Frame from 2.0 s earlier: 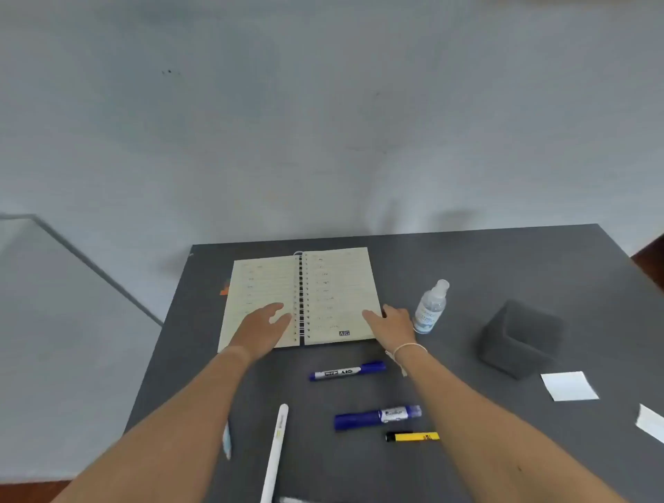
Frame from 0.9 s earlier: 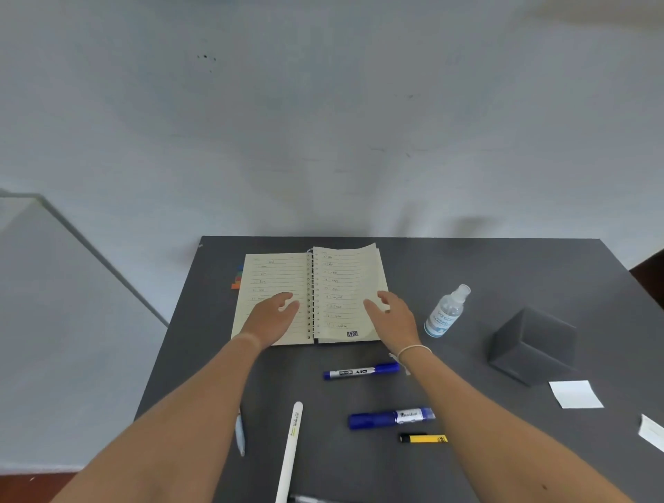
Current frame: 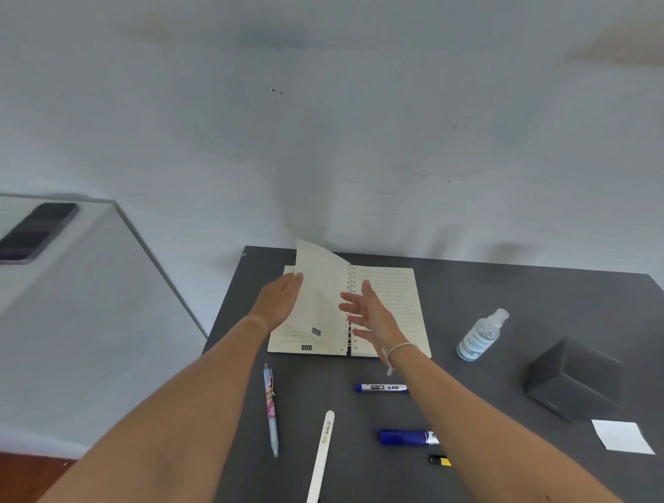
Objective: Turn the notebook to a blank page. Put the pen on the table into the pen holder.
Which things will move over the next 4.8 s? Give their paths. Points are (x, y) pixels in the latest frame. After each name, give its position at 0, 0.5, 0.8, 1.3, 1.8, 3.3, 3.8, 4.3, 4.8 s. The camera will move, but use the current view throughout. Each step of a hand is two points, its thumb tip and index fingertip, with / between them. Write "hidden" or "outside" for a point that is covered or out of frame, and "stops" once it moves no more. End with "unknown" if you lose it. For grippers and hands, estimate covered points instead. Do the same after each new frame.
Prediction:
light blue patterned pen: (271, 410) (271, 410) (271, 410) (271, 410) (271, 410) (325, 417) (331, 391) (442, 265) (581, 278)
white highlighter pen: (322, 457) (322, 457) (322, 457) (322, 457) (322, 457) (314, 472) (330, 391) (431, 271) (557, 307)
thin blue and white marker: (383, 388) (383, 388) (383, 388) (383, 388) (383, 388) (394, 423) (406, 394) (579, 290) outside
thick blue marker: (410, 438) (410, 438) (410, 438) (410, 438) (410, 438) (391, 432) (404, 396) (534, 308) (629, 335)
left hand: (300, 275)/(307, 292) (297, 308)/(293, 272) (316, 327)/(320, 300) (315, 343)/(317, 320) (299, 354)/(298, 337) (332, 425)/(319, 433) (335, 405)/(325, 411) (451, 267)/(446, 278) (596, 282)/(596, 284)
right hand: (364, 282)/(339, 295) (382, 304)/(378, 306) (380, 319)/(382, 312) (379, 336)/(383, 329) (387, 354)/(383, 346) (405, 445)/(401, 425) (414, 412)/(409, 406) (565, 291)/(557, 292) outside

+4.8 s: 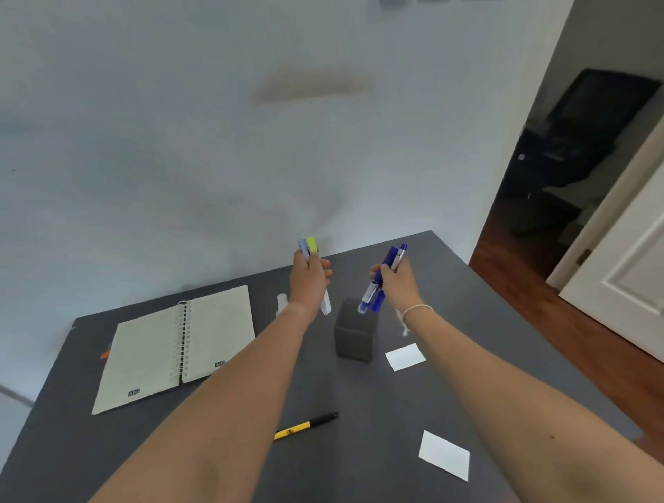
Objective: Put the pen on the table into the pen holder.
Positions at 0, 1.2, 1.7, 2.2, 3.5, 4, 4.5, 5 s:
light blue patterned pen: (305, 252) (345, 315) (345, 315) (345, 315) hidden hidden hidden hidden
white highlighter pen: (320, 278) (347, 307) (347, 307) (347, 307) hidden hidden hidden hidden
thin blue and white marker: (391, 273) (374, 311) stops
thick blue marker: (377, 281) (353, 308) stops
yellow and black pen: (303, 426) (303, 426) (303, 426) (303, 426) (328, 304) (369, 292) (374, 319) (376, 316)
black and clear pen: outside outside outside outside (285, 350) (337, 288) (344, 307) (339, 314)
left hand: (313, 252)/(319, 253) (316, 286)/(325, 279) (274, 313)/(286, 307) (210, 420)/(215, 416) (286, 327)/(287, 310) (329, 268)/(326, 254) (343, 301)/(345, 289) (329, 321)/(325, 298)
right hand: (384, 269)/(382, 263) (389, 287)/(385, 273) (340, 294)/(330, 285) (270, 413)/(263, 405) (326, 300)/(317, 282) (373, 275)/(369, 260) (380, 306)/(371, 300) (382, 328)/(384, 310)

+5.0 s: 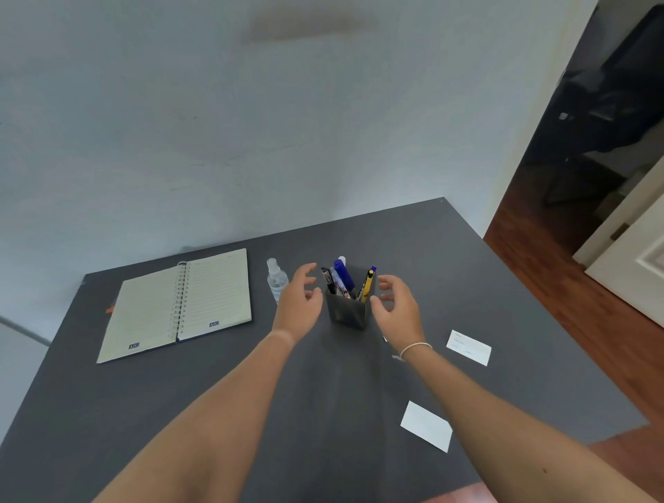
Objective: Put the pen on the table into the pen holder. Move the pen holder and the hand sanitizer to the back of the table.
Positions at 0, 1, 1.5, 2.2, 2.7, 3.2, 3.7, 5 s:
thin blue and white marker: (369, 277) (369, 277) (371, 229) (349, 196) stops
thick blue marker: (344, 277) (346, 274) (352, 231) (333, 198) stops
yellow and black pen: (367, 285) (371, 283) (377, 230) (354, 197) (350, 193) stops
black and clear pen: (329, 281) (332, 280) (344, 238) (327, 204) (326, 202) stops
black mesh pen holder: (350, 306) (351, 302) (364, 254) (345, 218) stops
hand sanitizer bottle: (277, 281) (277, 281) (277, 281) (277, 281) (277, 281) (277, 281) (277, 281) (337, 237)
left hand: (317, 288)/(315, 264) (335, 309)/(343, 286) (352, 264)/(345, 242) (335, 226)/(327, 214) (333, 225)/(322, 212) (335, 239)/(322, 229) (314, 317)/(305, 302) (327, 299)/(320, 286)
right hand: (373, 298)/(377, 280) (364, 311)/(374, 283) (378, 258)/(377, 234) (356, 218)/(355, 200) (354, 218)/(354, 202) (361, 226)/(360, 212) (334, 272)/(329, 256) (336, 232)/(336, 224)

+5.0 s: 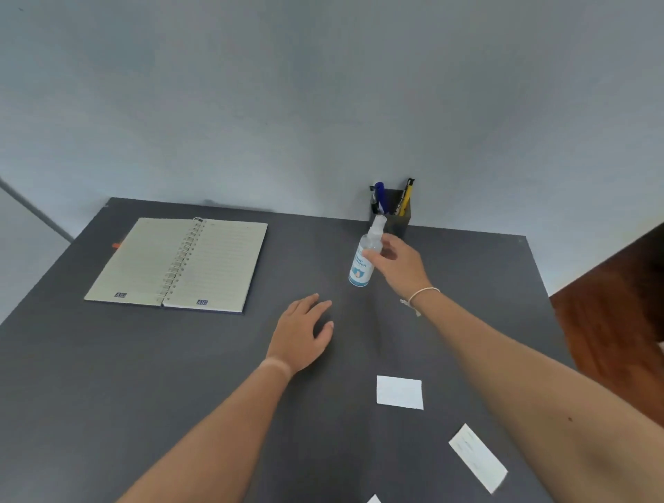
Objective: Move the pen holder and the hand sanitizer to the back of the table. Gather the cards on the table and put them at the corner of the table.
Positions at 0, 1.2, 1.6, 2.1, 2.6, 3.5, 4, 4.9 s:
hand sanitizer bottle: (366, 254) (430, 219) stops
white card: (399, 392) (399, 392) (399, 392) (399, 392) (399, 392) (396, 407) (390, 424) (375, 437)
white card: (478, 457) (478, 457) (478, 457) (478, 457) (478, 457) (473, 456) (470, 456) (434, 440)
left hand: (328, 323)/(327, 302) (388, 302)/(391, 283) (388, 302)/(392, 283) (388, 305)/(392, 284) (380, 353)/(382, 331) (379, 410)/(383, 395) (366, 418)/(367, 428) (351, 435)/(363, 415)
right hand: (366, 250)/(371, 238) (432, 218)/(436, 205) (433, 217)/(435, 203) (441, 229)/(450, 211) (443, 310)/(446, 288) (466, 443)/(468, 404) (477, 483)/(490, 442) (435, 456)/(443, 453)

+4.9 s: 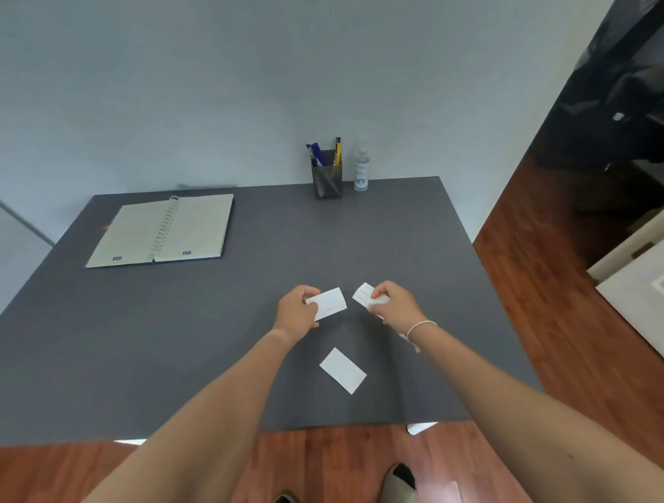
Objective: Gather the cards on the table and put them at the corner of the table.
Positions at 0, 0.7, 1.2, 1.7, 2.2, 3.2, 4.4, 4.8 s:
white card: (328, 304) (311, 300) (303, 310) (299, 325) (294, 322) (308, 301) (321, 301) (353, 288)
white card: (369, 298) (321, 299) (308, 307) (301, 324) (296, 321) (309, 301) (321, 301) (353, 288)
white card: (342, 370) (342, 370) (342, 370) (339, 371) (347, 364) (313, 305) (321, 301) (353, 288)
left hand: (310, 306)/(318, 294) (297, 303)/(305, 292) (288, 310)/(297, 297) (280, 327)/(290, 313) (274, 324)/(285, 311) (291, 306)/(298, 292) (300, 303)/(312, 290) (333, 289)/(343, 275)
right hand: (371, 308)/(373, 300) (334, 295)/(324, 287) (313, 307)/(318, 291) (319, 370)/(325, 339) (342, 344)/(334, 340) (333, 308)/(331, 302) (335, 301)/(332, 290) (366, 289)/(363, 276)

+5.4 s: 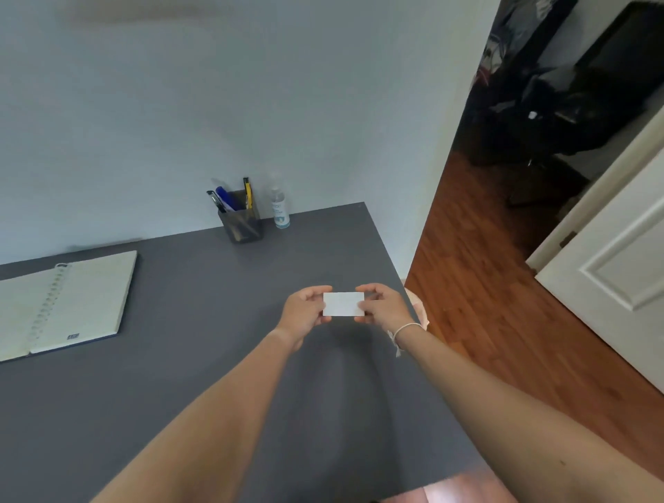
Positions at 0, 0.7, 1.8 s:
white card: (343, 304) (414, 263) (401, 289)
white card: (343, 304) (414, 263) (401, 289)
white card: (343, 304) (414, 263) (401, 289)
left hand: (322, 307)/(331, 291) (377, 269)/(384, 256) (392, 276)/(386, 258)
right hand: (359, 306)/(354, 292) (425, 271)/(426, 257) (409, 289)/(409, 283)

